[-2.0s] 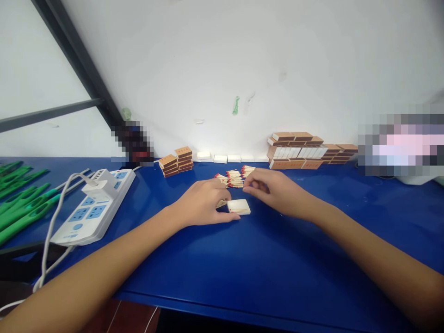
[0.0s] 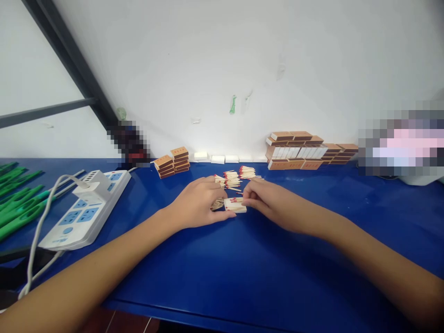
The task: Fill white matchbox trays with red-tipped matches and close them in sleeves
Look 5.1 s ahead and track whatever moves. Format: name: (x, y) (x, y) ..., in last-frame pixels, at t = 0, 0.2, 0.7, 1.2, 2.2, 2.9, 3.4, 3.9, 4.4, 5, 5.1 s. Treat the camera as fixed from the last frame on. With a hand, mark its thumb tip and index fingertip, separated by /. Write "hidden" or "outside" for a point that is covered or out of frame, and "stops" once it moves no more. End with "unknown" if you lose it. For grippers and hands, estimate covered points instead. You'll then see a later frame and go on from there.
single red-tipped match: (237, 190) (237, 190) (237, 190) (237, 190) (236, 191) (236, 188) (242, 190) (238, 218) (237, 217) (239, 194) (243, 192)
right hand: (245, 198)/(249, 204) (240, 205)/(244, 211) (241, 205)/(247, 212) (244, 204)/(245, 211) (243, 195)/(245, 198) (236, 191)/(239, 192) (246, 187)/(250, 192) (243, 197)/(244, 202) (238, 219)/(242, 225) (244, 195)/(234, 194) (245, 189)/(241, 191)

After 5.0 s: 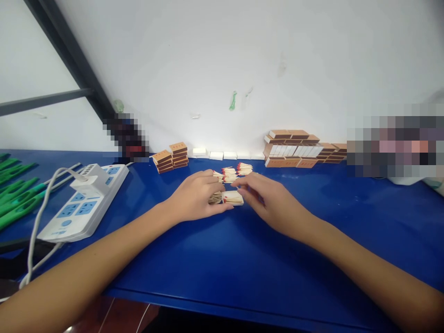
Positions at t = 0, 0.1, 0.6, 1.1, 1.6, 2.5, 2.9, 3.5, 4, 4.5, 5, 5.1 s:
white matchbox tray: (232, 198) (233, 198) (232, 195) (235, 207) (235, 206) stops
small bunch of red-tipped matches: hidden hidden hidden (229, 181) (245, 187) stops
left hand: (234, 207)/(223, 196) (234, 207)/(224, 195) (234, 204)/(223, 192) (236, 218)/(222, 205) (236, 217)/(224, 203) (237, 214)/(226, 202) stops
right hand: (242, 191)/(232, 191) (243, 186)/(239, 188) (244, 184)/(242, 185) (230, 182)/(232, 183) (245, 187)/(251, 189) (247, 189)/(250, 192) (248, 188)/(252, 193) (251, 189)/(255, 193) (251, 189)/(253, 192) (253, 189)/(255, 192) (251, 184)/(255, 188) (250, 186)/(253, 190)

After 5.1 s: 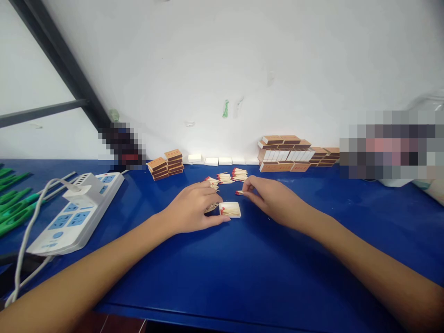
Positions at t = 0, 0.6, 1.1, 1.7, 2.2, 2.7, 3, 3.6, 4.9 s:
small bunch of red-tipped matches: (241, 192) (233, 195) (230, 206) hidden hidden hidden hidden hidden hidden
small bunch of red-tipped matches: hidden hidden hidden (243, 196) (243, 195) (244, 196) (243, 194) (234, 207) (231, 211)
right hand: (244, 192)/(247, 195) (235, 192)/(236, 194) (235, 197)/(237, 201) (242, 195)/(247, 198) (242, 194)/(249, 199) (245, 194)/(250, 201) (246, 192)/(249, 199) (238, 205)/(240, 210) (237, 208)/(242, 210)

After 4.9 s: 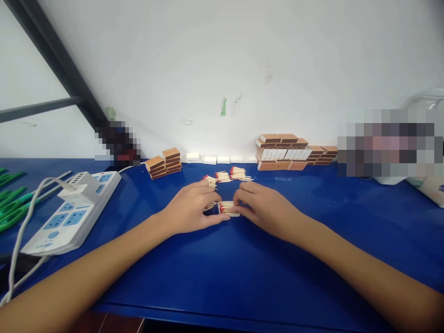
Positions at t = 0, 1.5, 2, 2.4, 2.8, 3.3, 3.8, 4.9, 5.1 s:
right hand: (234, 207)/(239, 209) (231, 208)/(234, 210) (230, 209)/(234, 212) (248, 182)/(252, 184) (246, 181)/(250, 181) (251, 182)/(254, 184) (242, 182)/(248, 180) (248, 177)/(249, 181) (245, 181)/(247, 184)

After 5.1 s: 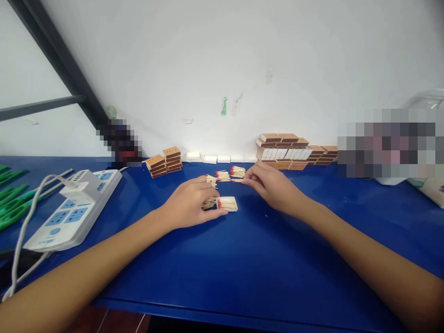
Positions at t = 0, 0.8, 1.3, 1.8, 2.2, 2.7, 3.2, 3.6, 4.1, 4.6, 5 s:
small bunch of red-tipped matches: (239, 181) (230, 203) (229, 204) (228, 204) (227, 204) (228, 205) (229, 206) hidden hidden hidden hidden
right hand: (245, 179)/(248, 183) (233, 202)/(237, 204) (234, 202)/(237, 203) (234, 203)/(236, 202) (235, 203)/(235, 206) (236, 202)/(233, 206) (236, 203)/(234, 206) (248, 179)/(250, 183) (248, 184)/(252, 187) (248, 186)/(255, 190) (250, 187)/(256, 191)

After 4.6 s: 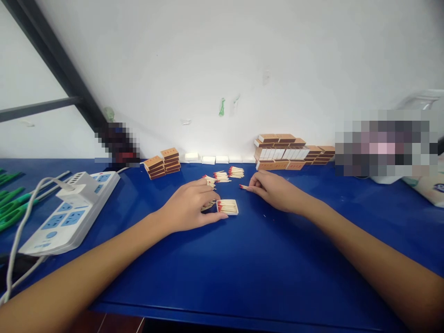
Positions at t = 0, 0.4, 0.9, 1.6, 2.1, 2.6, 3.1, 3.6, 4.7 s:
small bunch of red-tipped matches: (245, 187) (245, 188) (246, 188) (243, 189) (228, 206) (228, 208) (229, 209) hidden hidden
right hand: (247, 186)/(253, 190) (248, 187)/(254, 192) (248, 188)/(253, 186) (248, 187)/(252, 192) (233, 206)/(235, 208) (236, 206)/(240, 210) (237, 206)/(241, 211) (250, 183)/(252, 182) (229, 188)/(227, 185)

